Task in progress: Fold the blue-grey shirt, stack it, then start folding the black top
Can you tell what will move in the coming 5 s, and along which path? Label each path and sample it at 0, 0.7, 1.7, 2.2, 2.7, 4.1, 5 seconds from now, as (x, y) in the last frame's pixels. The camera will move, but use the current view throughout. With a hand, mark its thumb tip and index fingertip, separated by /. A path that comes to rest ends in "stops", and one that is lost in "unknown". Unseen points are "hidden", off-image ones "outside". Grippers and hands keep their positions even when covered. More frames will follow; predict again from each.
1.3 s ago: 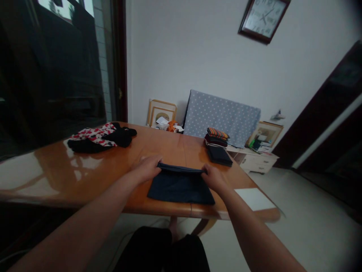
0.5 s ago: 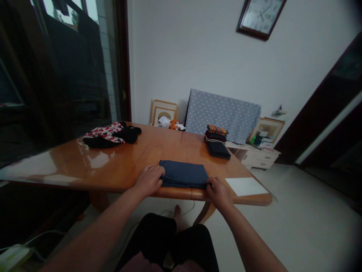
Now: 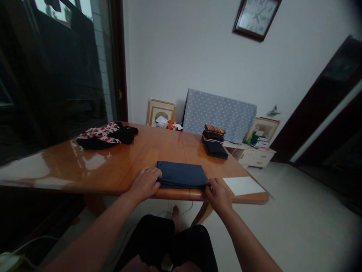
blue-grey shirt: (181, 175) (180, 175) (181, 174) (185, 175) (184, 176) (181, 173) (163, 179)
left hand: (156, 184)/(161, 180) (172, 166)/(173, 163) (178, 177)/(172, 164) (180, 178)/(173, 164) (182, 180)/(176, 166) (182, 182)/(178, 168) (154, 173)/(156, 168)
right hand: (210, 188)/(207, 186) (196, 166)/(194, 168) (183, 169)/(192, 165) (202, 166)/(203, 168) (201, 173)/(205, 176) (185, 163)/(185, 160) (158, 166)/(159, 164)

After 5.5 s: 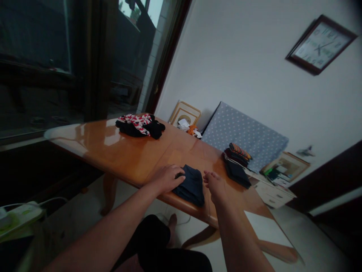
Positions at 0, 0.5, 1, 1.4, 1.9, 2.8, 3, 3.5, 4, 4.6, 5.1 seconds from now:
blue-grey shirt: (190, 185) (187, 185) (190, 190) (201, 189) (209, 193) (211, 192) (211, 191) (197, 189) (192, 187) (192, 188) (203, 190)
left hand: (185, 178)/(187, 174) (177, 174)/(179, 170) (190, 173)/(190, 167) (199, 167)/(197, 166) (204, 182)/(205, 181) (217, 204)/(215, 185) (212, 198)/(212, 184) (185, 183)/(190, 172) (186, 171)/(185, 167) (184, 182)/(188, 169) (187, 173)/(186, 169)
right hand: (207, 175)/(205, 173) (192, 171)/(192, 175) (191, 167)/(188, 174) (210, 179)/(208, 178) unknown

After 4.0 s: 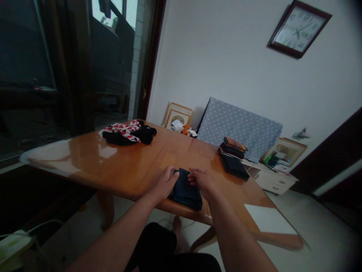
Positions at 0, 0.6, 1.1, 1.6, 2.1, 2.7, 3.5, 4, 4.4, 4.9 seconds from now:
blue-grey shirt: (186, 190) (187, 191) (198, 191) (205, 192) (205, 192) (202, 190) (208, 191) (203, 192) (201, 191) (200, 189)
left hand: (177, 175)/(177, 170) (177, 186)/(180, 172) (178, 176)/(178, 172) (193, 190)/(188, 192) (191, 186)/(188, 188) (199, 177)/(200, 173) (209, 186)/(209, 181) (206, 188)/(205, 180) (199, 186)/(199, 177) (195, 202)/(200, 191)
right hand: (189, 175)/(188, 171) (187, 181)/(186, 172) (207, 188)/(210, 191) (225, 203)/(224, 208) (221, 203)/(225, 211) (217, 186)/(217, 188) (219, 184)/(217, 186) (210, 185)/(209, 179) (211, 187)/(211, 181) (211, 188)/(211, 182)

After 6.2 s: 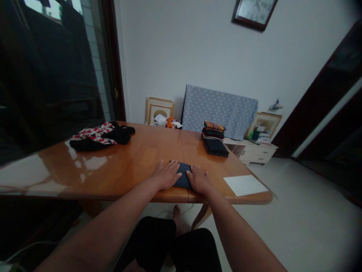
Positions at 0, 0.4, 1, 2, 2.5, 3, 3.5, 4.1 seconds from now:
left hand: (182, 174)/(183, 165) (180, 174)/(179, 164) (181, 174)/(178, 164) (177, 170)/(176, 163) (166, 159)/(166, 164) (169, 171)/(164, 176) (169, 173)/(167, 172) (165, 172)/(163, 172)

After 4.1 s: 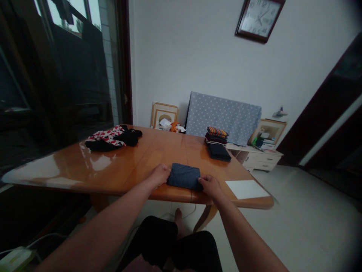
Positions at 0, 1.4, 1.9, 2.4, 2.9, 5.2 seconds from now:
blue-grey shirt: (184, 177) (188, 178) (185, 177) (186, 176) (186, 176) (221, 147)
left hand: (170, 172)/(169, 173) (183, 170)/(183, 163) (184, 174)/(182, 167) (181, 174)/(179, 171) (181, 175)/(182, 171) (215, 143)/(215, 142)
right hand: (200, 179)/(200, 182) (198, 168)/(196, 168) (191, 173)/(192, 169) unknown

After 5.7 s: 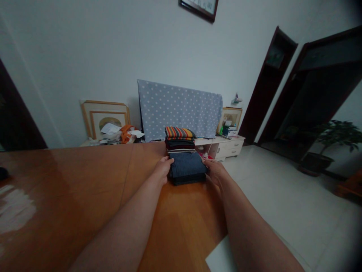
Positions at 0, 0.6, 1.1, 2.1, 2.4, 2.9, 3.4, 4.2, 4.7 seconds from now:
left hand: (175, 160)/(175, 157) (186, 160)/(187, 156) (190, 167)/(187, 161) (178, 158)/(178, 157) (175, 153)/(177, 152) (196, 175)/(198, 163) (199, 171)/(198, 163) (162, 154)/(166, 158) (160, 157)/(165, 161)
right hand: (203, 162)/(204, 162) (200, 156)/(198, 153) unknown

